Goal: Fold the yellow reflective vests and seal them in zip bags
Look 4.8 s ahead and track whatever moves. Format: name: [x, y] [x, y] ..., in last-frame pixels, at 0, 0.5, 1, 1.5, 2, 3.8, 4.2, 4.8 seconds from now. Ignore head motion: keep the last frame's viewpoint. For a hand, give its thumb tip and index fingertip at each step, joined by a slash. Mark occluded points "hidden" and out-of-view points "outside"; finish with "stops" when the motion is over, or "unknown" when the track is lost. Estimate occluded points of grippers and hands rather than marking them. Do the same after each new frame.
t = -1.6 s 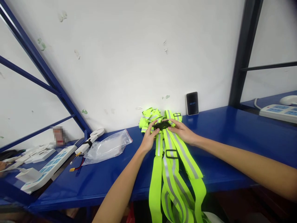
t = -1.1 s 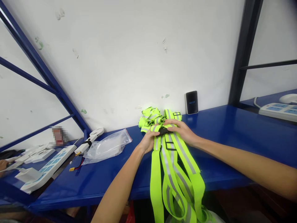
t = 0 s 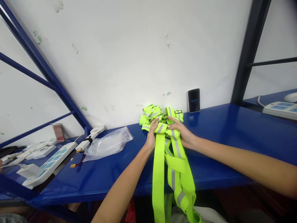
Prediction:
yellow reflective strap vest: [172, 160] [175, 155] [173, 153] [171, 154] [169, 160] [164, 141] [165, 132] [172, 121]
left hand: [158, 123]/[160, 119] [166, 127]/[172, 127] [164, 124]/[168, 123] [177, 142]/[176, 135] [164, 133]/[170, 131] [162, 126]/[165, 122] [160, 126]/[159, 121] [169, 138]/[169, 130]
right hand: [169, 127]/[168, 116] [173, 121]/[171, 111] [167, 125]/[167, 113] [167, 127]/[166, 117] [173, 132]/[161, 129] [171, 130]/[165, 121] [170, 129]/[166, 113] [182, 118]/[175, 105]

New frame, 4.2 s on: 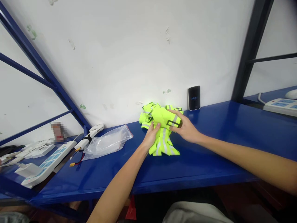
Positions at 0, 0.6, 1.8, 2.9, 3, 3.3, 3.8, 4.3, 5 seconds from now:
yellow reflective strap vest: [165, 130] [172, 119] [166, 119] [165, 132] [166, 133] [164, 136] [158, 139] [160, 140] [165, 135]
left hand: [161, 124]/[159, 119] [170, 136]/[169, 128] [168, 127]/[166, 124] [169, 132]/[165, 122] [168, 131]/[165, 125] [164, 129]/[161, 134] [162, 128]/[158, 136] [165, 133]/[167, 129] [166, 131]/[164, 132]
right hand: [170, 127]/[167, 111] [182, 116]/[176, 102] [181, 118]/[168, 112] [174, 134]/[165, 123] [174, 135]/[164, 118] [173, 138]/[159, 124] [171, 138]/[167, 138] [170, 142]/[168, 143] [161, 148]/[157, 122]

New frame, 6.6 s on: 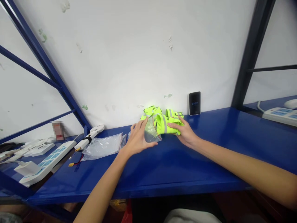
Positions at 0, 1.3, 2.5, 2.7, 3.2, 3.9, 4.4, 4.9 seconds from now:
yellow reflective strap vest: [167, 125] [166, 130] [164, 134] [164, 136] [164, 140] [165, 144] [165, 144] [161, 144]
clear zip bag: [145, 134] [146, 141] [145, 142] [146, 142] [149, 142] [151, 143] [152, 143] [150, 143]
left hand: [157, 144]/[149, 117] [163, 142]/[157, 126] [165, 149]/[157, 127] [166, 152]/[159, 128] [168, 151]/[162, 129] [171, 154]/[169, 131] [169, 157]/[164, 129] [169, 156]/[164, 133]
right hand: [168, 124]/[171, 114] [165, 133]/[169, 124] [164, 140]/[166, 129] [164, 142]/[164, 130] [165, 140]/[161, 132] [164, 138]/[158, 125] [165, 144]/[159, 141] [159, 143]/[161, 138]

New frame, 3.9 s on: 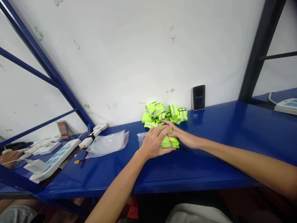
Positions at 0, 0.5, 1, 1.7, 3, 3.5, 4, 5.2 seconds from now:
yellow reflective strap vest: [169, 140] [168, 140] [164, 140] [158, 137] [160, 136] [157, 137] [157, 140] [153, 140]
left hand: [175, 150]/[172, 127] [173, 153]/[168, 125] [173, 152]/[167, 129] [155, 132]/[157, 125] [158, 131]/[158, 128] [155, 131]/[155, 129] [164, 134]/[161, 129] [162, 124]/[163, 125]
right hand: [167, 134]/[161, 121] [169, 141]/[162, 137] [163, 140]/[164, 135] [165, 140]/[161, 134] [162, 138]/[165, 139] [163, 139]/[163, 137] [159, 138]/[164, 139] [163, 129]/[170, 136]

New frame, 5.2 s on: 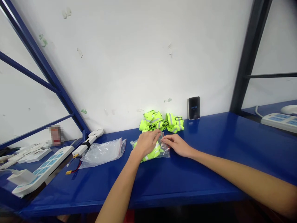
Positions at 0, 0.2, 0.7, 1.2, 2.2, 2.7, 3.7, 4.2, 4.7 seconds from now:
left hand: [160, 134]/[161, 134] [162, 134]/[162, 138] [161, 134]/[161, 138] [160, 135]/[160, 138] [158, 134]/[157, 133] [158, 137]/[159, 140] [160, 138]/[160, 140] [155, 133]/[156, 140] [153, 131]/[155, 137]
right hand: [161, 139]/[167, 146] [162, 139]/[167, 147] [161, 139]/[163, 144] [161, 138]/[163, 144] [160, 140]/[161, 143] [160, 143]/[160, 146] [159, 141]/[161, 145] [160, 144]/[162, 147] [159, 142]/[163, 148]

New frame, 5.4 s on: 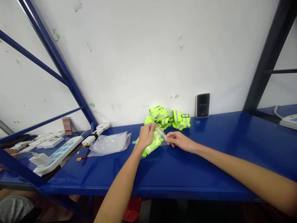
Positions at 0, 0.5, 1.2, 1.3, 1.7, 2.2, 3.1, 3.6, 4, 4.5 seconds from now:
yellow reflective strap vest: [152, 143] [152, 143] [154, 144] [154, 143] [155, 143] [157, 145] [140, 133] [121, 124] stops
clear zip bag: [153, 142] [153, 141] [154, 142] [155, 142] [155, 142] [158, 144] [140, 133] [121, 124] stops
left hand: [155, 124]/[157, 129] [156, 125]/[158, 130] [157, 124]/[160, 129] [157, 124]/[160, 128] [157, 124]/[160, 128] [167, 131]/[168, 133] [121, 119]/[128, 120] [126, 129]/[124, 127] [127, 125]/[125, 127] [125, 129]/[121, 130]
right hand: [164, 139]/[167, 143] [164, 141]/[167, 143] [166, 135]/[168, 140] [166, 134]/[168, 139] [166, 134]/[168, 138] [168, 133]/[168, 139] [150, 121]/[151, 127] [135, 117]/[139, 121] [168, 122]/[166, 123] [160, 120]/[158, 107]

